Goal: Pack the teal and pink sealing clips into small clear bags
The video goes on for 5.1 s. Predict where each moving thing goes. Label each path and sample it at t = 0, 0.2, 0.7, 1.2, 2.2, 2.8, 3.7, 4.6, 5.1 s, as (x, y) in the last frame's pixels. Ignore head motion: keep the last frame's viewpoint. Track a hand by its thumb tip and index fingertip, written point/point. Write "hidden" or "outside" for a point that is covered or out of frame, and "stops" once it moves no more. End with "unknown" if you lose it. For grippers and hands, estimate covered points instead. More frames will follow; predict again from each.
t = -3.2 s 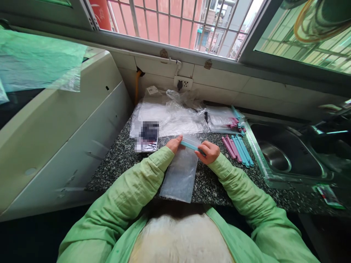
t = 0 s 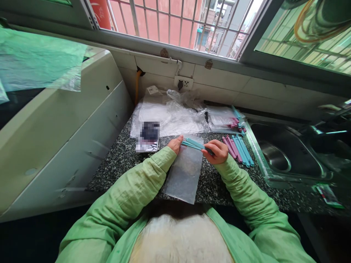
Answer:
teal sealing clip: (194, 144) (195, 144) (199, 144) (204, 144) (214, 144) (216, 141) stops
right hand: (202, 150)/(204, 147) (204, 149)/(205, 146) (207, 148)/(208, 145) (211, 146)/(211, 144) (221, 142)/(222, 142) (227, 140)/(225, 139) (232, 137)/(227, 137) (226, 137)/(224, 135) (213, 140)/(213, 138)

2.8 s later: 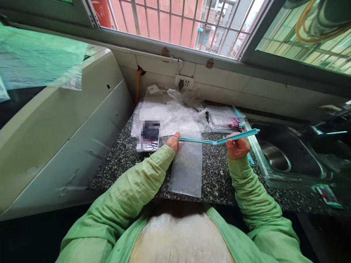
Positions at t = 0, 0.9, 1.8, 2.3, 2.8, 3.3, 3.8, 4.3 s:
small clear plastic bag: (187, 167) (187, 166) (187, 166) (187, 166) (186, 164) (187, 159) (191, 163) (189, 166)
teal sealing clip: (217, 141) (218, 139) (217, 137) (217, 139) (218, 140) (225, 137) (216, 140) (214, 143)
right hand: (228, 139)/(226, 139) (233, 137)/(228, 137) (227, 137)/(225, 135) (214, 139)/(214, 138) (213, 141)/(213, 140) (218, 137)/(219, 136) (210, 140)/(211, 139) (209, 144)/(209, 142)

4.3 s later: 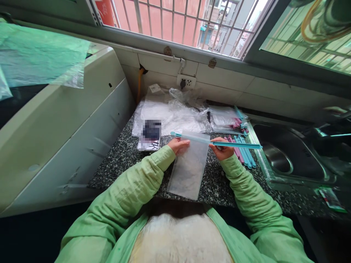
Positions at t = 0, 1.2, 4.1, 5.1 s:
teal sealing clip: (215, 143) (212, 143) (190, 140) (188, 139)
right hand: (210, 144)/(210, 142) (210, 145)/(211, 143) (207, 147)/(203, 140) (204, 147)/(199, 141)

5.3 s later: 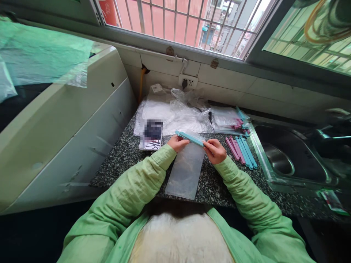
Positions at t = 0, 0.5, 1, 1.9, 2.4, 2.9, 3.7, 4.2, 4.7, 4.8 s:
small clear plastic bag: (186, 167) (185, 166) (182, 168) (181, 176) (184, 175) (184, 174) (185, 174) (187, 171) (190, 170) (191, 170)
teal sealing clip: (190, 139) (191, 138) (192, 142) (197, 152) (197, 151) (198, 151) (197, 150) (199, 146) (202, 144) (202, 144)
left hand: (191, 141)/(188, 141) (190, 135)/(182, 142) (191, 135)/(184, 142) (198, 148)/(191, 151) (198, 146)/(192, 148) (198, 146)/(193, 148) (198, 145)/(193, 148) (199, 151)/(191, 151) (199, 152)/(194, 156) (199, 153)/(195, 157)
right hand: (206, 148)/(201, 141) (205, 148)/(201, 141) (204, 150)/(202, 142) (197, 157)/(198, 157) (198, 155)/(200, 156) (199, 154)/(200, 155) (199, 153)/(202, 155) (202, 151)/(203, 152) (204, 148)/(206, 151) (204, 147)/(206, 150)

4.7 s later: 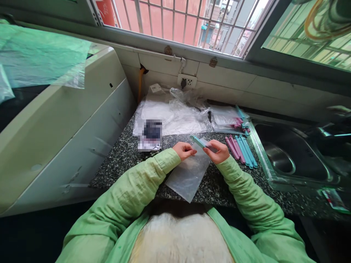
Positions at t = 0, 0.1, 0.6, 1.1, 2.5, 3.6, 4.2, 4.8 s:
small clear plastic bag: (190, 169) (191, 170) (191, 169) (194, 165) (200, 159) (205, 154) (206, 154) (211, 152)
teal sealing clip: (201, 144) (201, 143) (202, 145) (207, 140) (213, 135) (218, 131) (220, 131) (225, 129)
right hand: (204, 148)/(206, 150) (204, 147)/(206, 150) (205, 148)/(205, 148) (209, 144)/(210, 146) (214, 139)/(215, 140) (219, 136)/(219, 136) (221, 136)/(221, 135) (226, 134)/(226, 133)

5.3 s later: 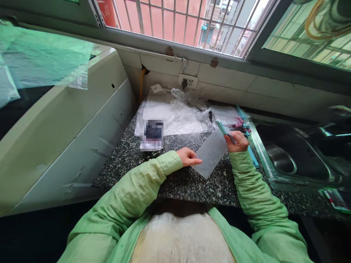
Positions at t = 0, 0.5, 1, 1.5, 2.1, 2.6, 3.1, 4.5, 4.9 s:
small clear plastic bag: (211, 153) (203, 159) (203, 161) (198, 166) (198, 167) (195, 172) (196, 172) (198, 163) (200, 162)
teal sealing clip: (224, 131) (216, 135) (215, 136) (208, 141) (206, 142) (202, 145) (201, 143) (196, 138) (195, 137)
left hand: (203, 162)/(189, 162) (202, 160)/(191, 161) (202, 161)/(190, 163) (201, 156)/(194, 162) (201, 158)/(193, 162) (201, 152)/(197, 158) (199, 152)/(196, 158) (194, 138)/(188, 137) (194, 139)/(189, 138)
right hand: (224, 135)/(225, 134) (218, 139)/(217, 137) (217, 140)/(216, 138) (211, 144)/(209, 141) (209, 145)/(207, 142) (205, 148)/(204, 145) (204, 146)/(202, 144) (208, 142)/(206, 140) (206, 142)/(208, 146)

